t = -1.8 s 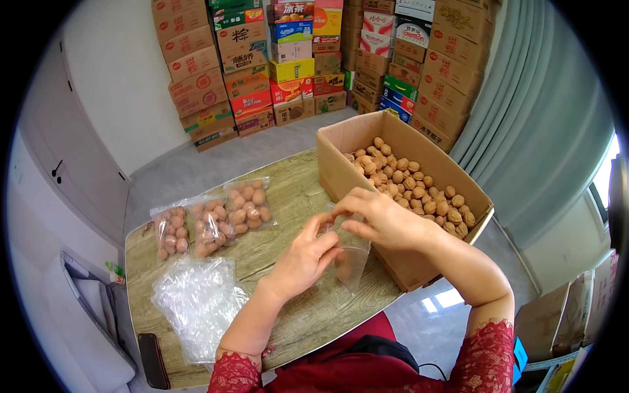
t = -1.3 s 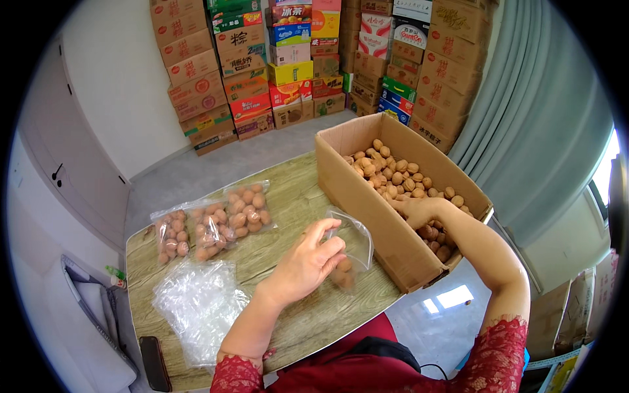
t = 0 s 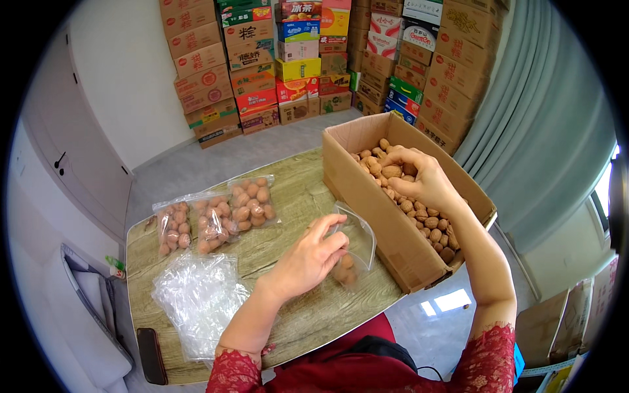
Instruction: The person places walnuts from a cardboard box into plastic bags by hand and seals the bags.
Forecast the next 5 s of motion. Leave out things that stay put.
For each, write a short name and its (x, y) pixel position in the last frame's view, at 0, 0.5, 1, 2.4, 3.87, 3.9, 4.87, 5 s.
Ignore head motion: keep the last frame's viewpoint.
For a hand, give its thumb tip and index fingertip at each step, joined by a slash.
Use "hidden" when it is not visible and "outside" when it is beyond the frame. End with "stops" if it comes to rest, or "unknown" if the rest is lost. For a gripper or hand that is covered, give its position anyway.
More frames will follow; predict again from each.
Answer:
handful of walnuts: (407, 172) (345, 221) hidden hidden hidden hidden hidden hidden
right hand: (394, 187)/(388, 170) (344, 233)/(335, 211) (347, 233)/(343, 211) (381, 233)/(365, 213) (364, 194)/(354, 179) (359, 203)/(349, 187) (426, 221)/(428, 200) (424, 225)/(426, 202)

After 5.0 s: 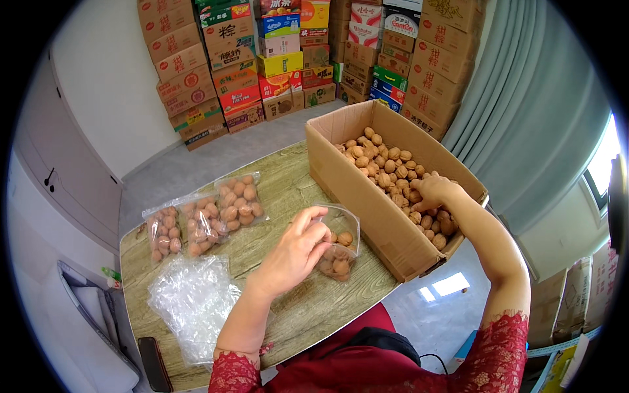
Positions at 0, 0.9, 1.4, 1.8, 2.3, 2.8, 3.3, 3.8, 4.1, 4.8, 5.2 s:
handful of walnuts: hidden hidden (345, 204) (337, 219) hidden hidden hidden hidden hidden hidden hidden
handful of walnuts: hidden hidden hidden hidden hidden hidden (398, 170) (329, 204) hidden hidden hidden
left hand: (329, 245)/(325, 239) (330, 247)/(323, 241) (329, 247)/(323, 240) (328, 246)/(323, 239) (323, 246)/(319, 241) (317, 245)/(314, 241) (318, 245)/(316, 240) (318, 246)/(319, 239) (318, 244)/(322, 234) (307, 217)/(311, 217) (303, 222)/(303, 224)
right hand: (415, 212)/(417, 189) (405, 205)/(394, 192) (336, 227)/(329, 203) (337, 235)/(330, 210) (394, 196)/(392, 178) (392, 227)/(375, 208) (387, 187)/(381, 167) (326, 215)/(321, 194) (343, 240)/(338, 225) (359, 272)/(365, 266) (376, 255)/(379, 250)

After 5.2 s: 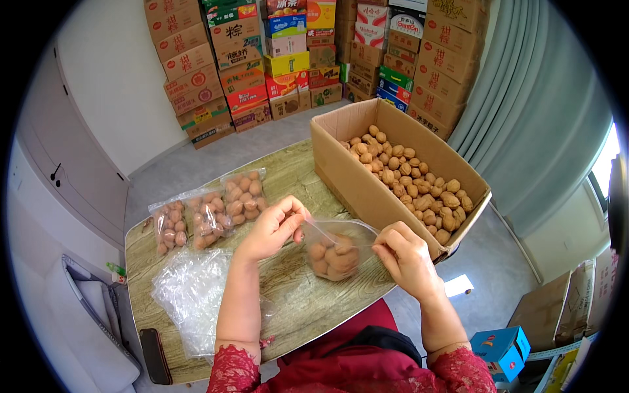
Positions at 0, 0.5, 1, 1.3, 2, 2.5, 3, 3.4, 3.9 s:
clear zip bag: (336, 251) (334, 250) (332, 251) (331, 252) (332, 256) (334, 259) (334, 260) (337, 248) (278, 220)
left hand: (304, 216)/(305, 219) (308, 219)/(305, 221) (311, 223)/(309, 221) (312, 226)/(309, 223) (322, 232)/(319, 231) (331, 237)/(329, 235) (341, 242)/(338, 218) (336, 271)/(341, 227) (267, 211)/(266, 199)
right hand: (376, 249)/(380, 244) (378, 244)/(382, 234) (377, 243)/(381, 240) (373, 241)/(377, 235) (364, 242)/(366, 237) (353, 241)/(355, 235) (354, 237)/(358, 233) (364, 235)/(367, 225) (459, 241)/(459, 236)

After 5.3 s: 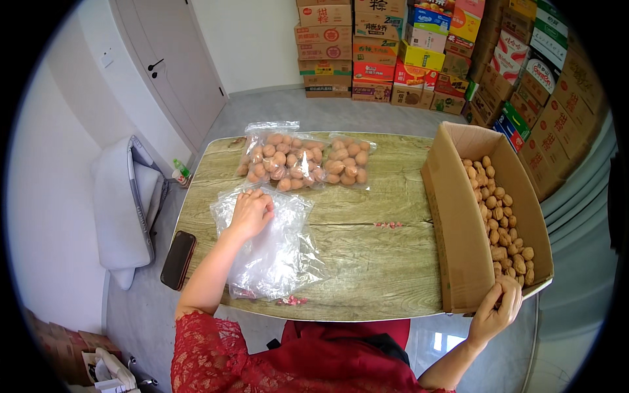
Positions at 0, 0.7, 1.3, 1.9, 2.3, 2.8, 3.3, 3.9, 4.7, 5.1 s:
clear zip bag: (265, 241) (366, 248) (427, 248) (436, 248) (439, 246) (446, 251) (441, 238) (418, 246) (421, 237) (416, 234)
handful of walnuts: hidden hidden hidden hidden hidden hidden (498, 199) (410, 254) (401, 264) (399, 261)
left hand: (270, 215)/(267, 211) (378, 241)/(382, 217) (418, 268)/(423, 253) (423, 262)/(417, 248) (418, 252)/(424, 243) (423, 263)/(428, 246) (417, 254)/(421, 244) (416, 240)/(418, 230) (408, 234)/(420, 232) (400, 226)/(415, 224)
right hand: (499, 285)/(498, 282) (480, 279)/(485, 241) (465, 287)/(459, 250) (470, 276)/(462, 243) (468, 270)/(460, 250) (467, 265)/(460, 250) (485, 220)/(485, 195) (437, 242)/(440, 211) (481, 264)/(483, 240) (474, 271)/(476, 233)

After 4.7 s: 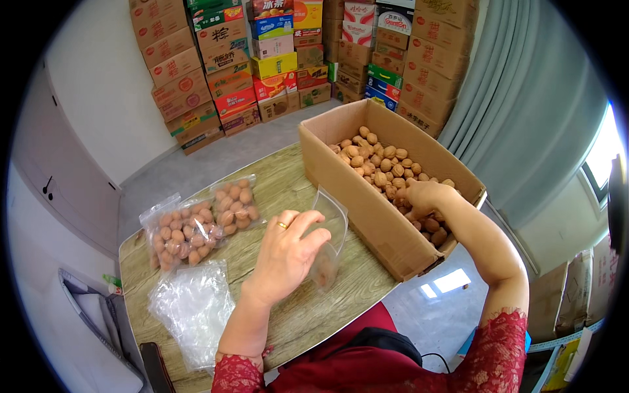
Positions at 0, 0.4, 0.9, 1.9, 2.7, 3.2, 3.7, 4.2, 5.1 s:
handful of walnuts: hidden hidden hidden hidden hidden hidden hidden (400, 199) (321, 232)
left hand: (314, 245)/(323, 238) (304, 242)/(316, 232) (300, 237)/(308, 229) (321, 242)/(323, 236) (317, 242)/(318, 236) (317, 245)/(316, 242) stops
right hand: (407, 221)/(398, 199) (406, 229)/(388, 197) (398, 225)/(386, 210) (342, 210)/(328, 184) (373, 182)/(368, 173) (409, 219)/(404, 190) (401, 222)/(399, 207) (400, 222)/(397, 208) (350, 193)/(343, 176)

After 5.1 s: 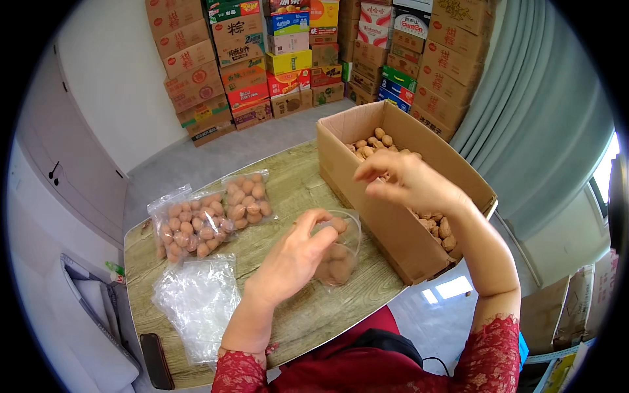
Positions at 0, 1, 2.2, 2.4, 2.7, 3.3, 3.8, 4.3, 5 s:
handful of walnuts: hidden hidden (351, 209) (348, 215) (339, 231) hidden hidden hidden hidden
handful of walnuts: hidden hidden hidden hidden hidden hidden hidden (408, 153) (346, 235)
left hand: (329, 246)/(330, 238) (329, 257)/(325, 252) (327, 250)/(323, 243) (326, 250)/(322, 243) (323, 249)/(322, 243) (329, 255)/(324, 250) (330, 254)/(323, 249) (329, 252)/(324, 247) (327, 251)/(326, 243)
right hand: (368, 194)/(361, 177) (371, 211)/(362, 178) (352, 227)/(336, 200) (354, 232)/(340, 205) (358, 193)/(349, 184) (406, 194)/(399, 164) (402, 198)/(391, 175) (410, 166)/(399, 152) (354, 235)/(332, 204)

